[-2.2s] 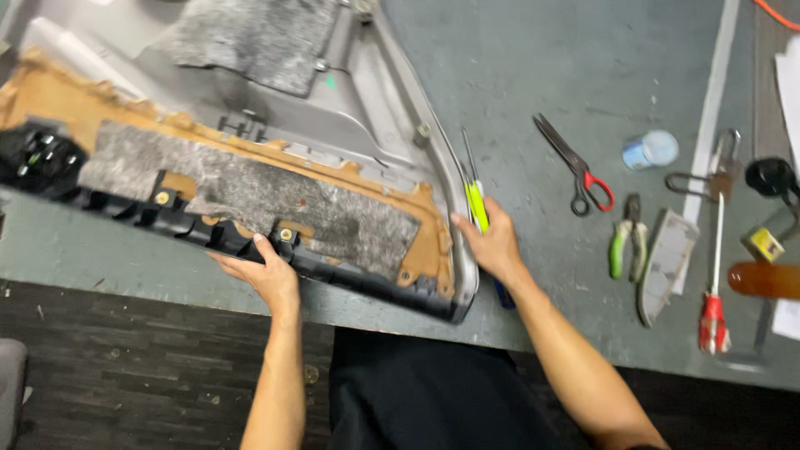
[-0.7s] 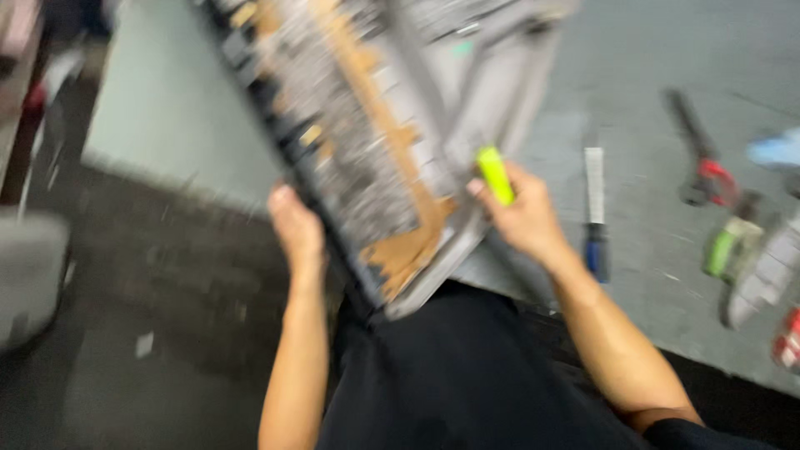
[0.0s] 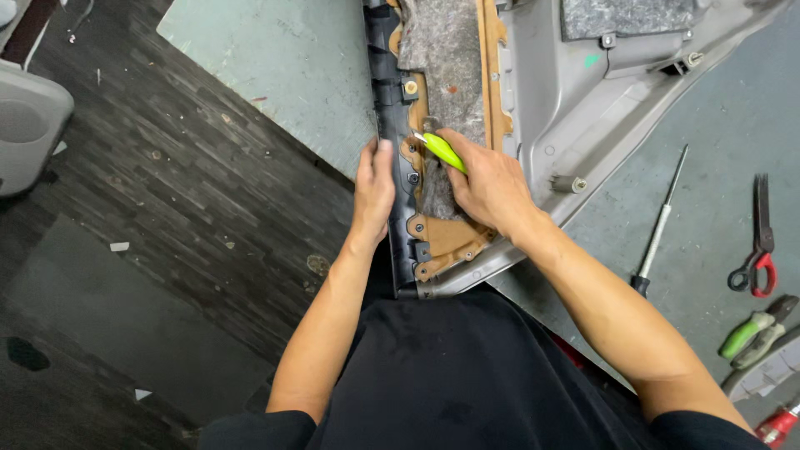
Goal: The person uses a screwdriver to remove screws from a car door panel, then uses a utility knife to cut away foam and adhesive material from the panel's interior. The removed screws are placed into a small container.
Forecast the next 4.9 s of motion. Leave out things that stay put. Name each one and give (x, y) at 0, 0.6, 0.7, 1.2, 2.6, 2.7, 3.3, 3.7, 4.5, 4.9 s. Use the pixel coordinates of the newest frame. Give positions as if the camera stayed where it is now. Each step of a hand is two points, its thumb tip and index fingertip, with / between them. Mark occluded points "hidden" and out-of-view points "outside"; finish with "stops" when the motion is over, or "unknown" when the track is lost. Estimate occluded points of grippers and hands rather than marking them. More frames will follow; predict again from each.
gray car door panel: (531, 94) (546, 62) (547, 56) (527, 110) (527, 110) (527, 110) (527, 110) (527, 110) (502, 134) (489, 140)
neon green utility knife: (444, 151) (483, 146) (507, 141) (516, 163) (520, 151) (524, 160) (490, 213) (458, 219) (453, 232) (443, 229)
long gray felt insulation pad: (448, 75) (448, 75) (448, 75) (449, 24) (464, 110) (463, 115) (464, 121) (432, 143) stops
left hand: (386, 146)/(390, 137) (422, 204)/(456, 148) (432, 198)/(459, 137) (468, 183)/(485, 111) (448, 184)/(447, 156) (454, 186)/(454, 159) (433, 155)/(447, 147) (438, 128)/(442, 119) (393, 207)/(411, 215) (389, 204)/(407, 215)
right hand: (447, 167)/(440, 131) (471, 159)/(468, 134) (492, 151)/(493, 126) (475, 182)/(519, 139) (492, 167)/(521, 137) (497, 173)/(523, 144) (485, 227)/(475, 207) (460, 228)/(456, 222) (462, 246)/(443, 219) (459, 247)/(432, 224)

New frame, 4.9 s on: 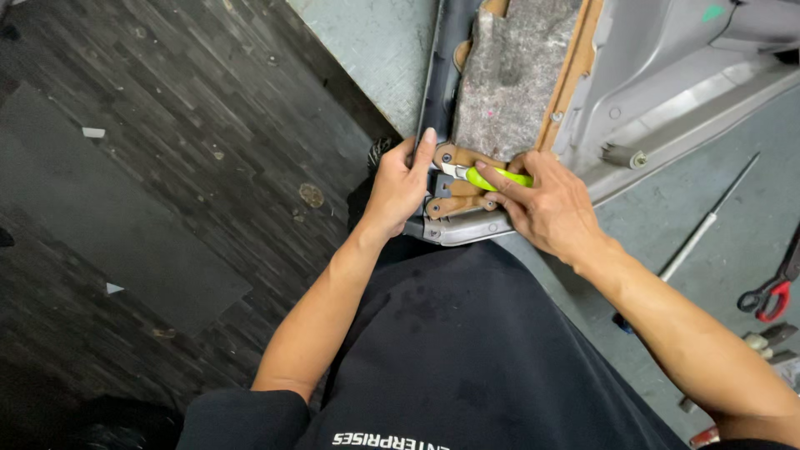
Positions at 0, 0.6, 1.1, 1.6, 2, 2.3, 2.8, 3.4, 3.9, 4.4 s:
left hand: (431, 134)/(445, 154) (474, 189)/(436, 128) (473, 184)/(431, 126) (474, 179)/(433, 124) (472, 182)/(431, 130) (470, 178)/(432, 134) (474, 181)/(434, 139) stops

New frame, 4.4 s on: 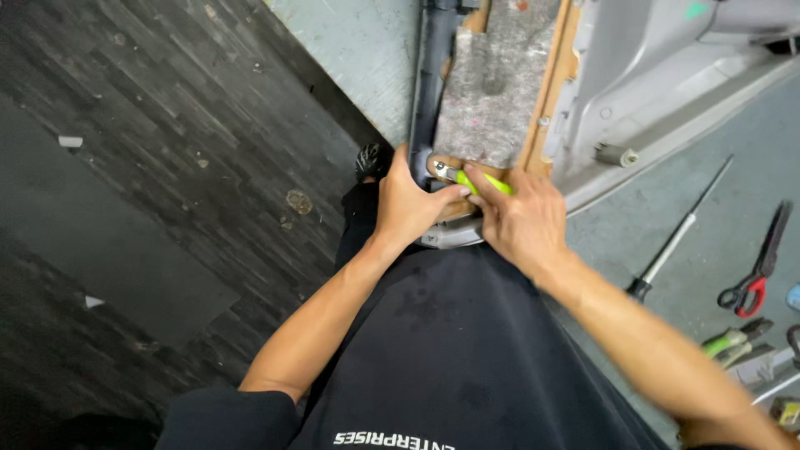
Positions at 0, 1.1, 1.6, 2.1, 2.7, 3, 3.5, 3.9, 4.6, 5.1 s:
gray car door panel: (575, 72) (576, 79) (583, 73) (597, 59) (597, 59) (597, 59) (597, 59) (583, 79) stops
neon green utility knife: (475, 181) (481, 183) (486, 186) (497, 178) (499, 177) (495, 178) (495, 182) stops
left hand: (467, 185)/(429, 145) (468, 189)/(431, 151) (466, 186)/(434, 146) (440, 158)/(417, 123) (450, 168)/(450, 153) (448, 162)/(449, 152) (387, 132)/(374, 125) (477, 191)/(421, 121) stops
right hand: (485, 199)/(470, 168) (489, 191)/(480, 167) (500, 200)/(484, 170) (506, 194)/(493, 163) (501, 196)/(494, 161) (499, 195)/(488, 161) (506, 202)/(492, 166) (502, 200)/(483, 168) (498, 202)/(480, 167) (494, 202)/(480, 170)

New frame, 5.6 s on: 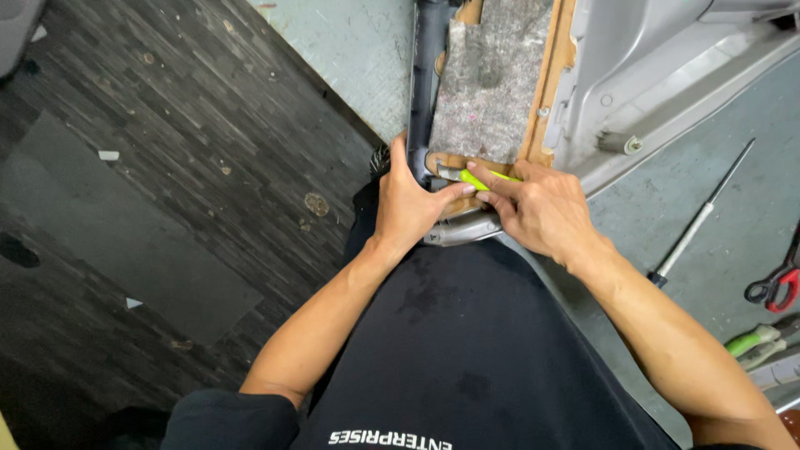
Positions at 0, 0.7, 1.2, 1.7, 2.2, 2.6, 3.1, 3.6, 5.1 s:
gray car door panel: (570, 69) (571, 70) (572, 68) (569, 71) (593, 60) (586, 33) (575, 60) stops
left hand: (472, 184)/(416, 125) (473, 186)/(418, 132) (472, 185)/(418, 131) (470, 188)/(415, 133) (478, 186)/(420, 118) (479, 190)/(404, 108) stops

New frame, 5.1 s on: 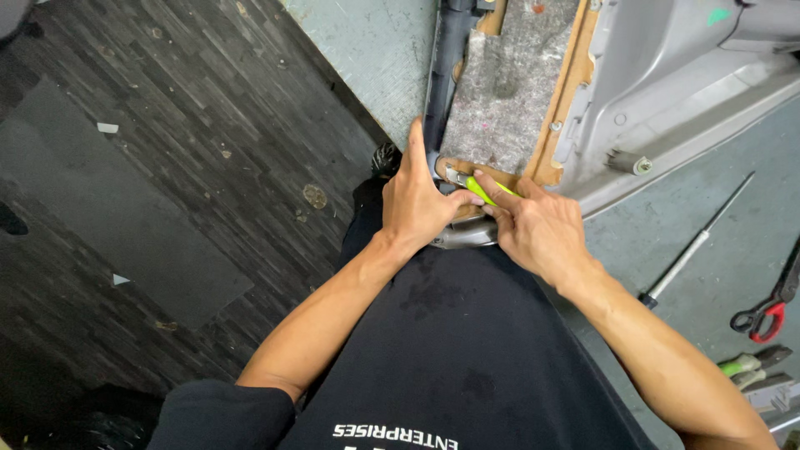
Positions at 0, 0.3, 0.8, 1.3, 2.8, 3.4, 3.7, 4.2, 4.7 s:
gray car door panel: (590, 77) (589, 79) (591, 78) (589, 80) (586, 78) (592, 81) (603, 70) (602, 43) (582, 73)
neon green utility knife: (482, 188) (484, 189) (484, 186) (481, 188) (480, 184) (505, 172) (495, 169) (506, 169) (508, 173)
left hand: (483, 200)/(413, 114) (483, 200)/(412, 115) (484, 193)/(419, 109) (483, 200)/(418, 111) (484, 196)/(417, 112) (457, 169)/(416, 122) (451, 169)/(441, 156) (448, 163)/(431, 161) (451, 162)/(433, 161)
right hand: (497, 211)/(478, 172) (495, 212)/(477, 173) (497, 209)/(480, 172) (493, 215)/(475, 176) (491, 210)/(472, 173) (516, 179)/(499, 163) (514, 176)/(501, 162) (515, 176)/(501, 158) (515, 177)/(506, 156)

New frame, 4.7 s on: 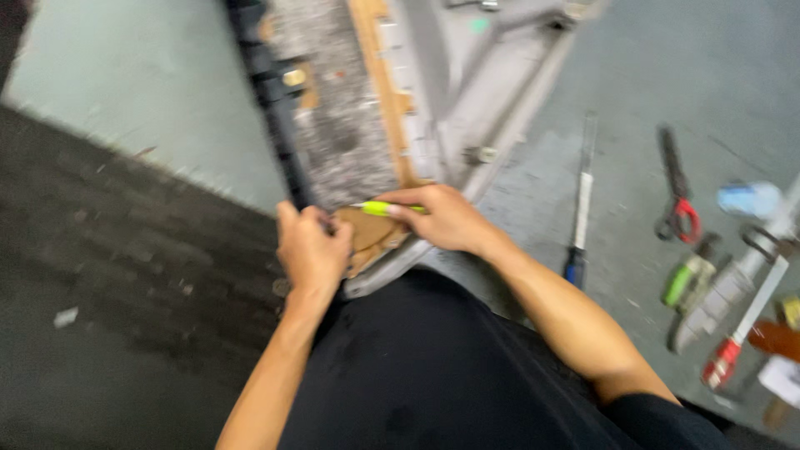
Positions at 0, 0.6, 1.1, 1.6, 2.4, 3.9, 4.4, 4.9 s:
gray car door panel: (400, 106) (398, 113) (400, 113) (399, 114) (399, 113) (400, 113) (410, 107) (390, 83)
neon green utility knife: (381, 209) (377, 223) (374, 223) (369, 225) (373, 224) (377, 220) (333, 194) (342, 186)
long gray felt insulation pad: (331, 94) (331, 94) (331, 94) (331, 94) (331, 94) (348, 119) (352, 110) (327, 36)
left hand: (339, 219)/(324, 225) (316, 221)/(317, 208) (366, 236)/(319, 206) (366, 234)/(318, 206) (367, 236)/(318, 206) (346, 155)/(340, 136) (318, 115)/(353, 130) (344, 107)/(355, 117)
right hand: (386, 210)/(374, 196) (390, 234)/(365, 213) (398, 237)/(361, 223) (386, 240)/(356, 221) (398, 240)/(355, 226) (381, 233)/(370, 206) (332, 211)/(334, 177) (352, 209)/(351, 174)

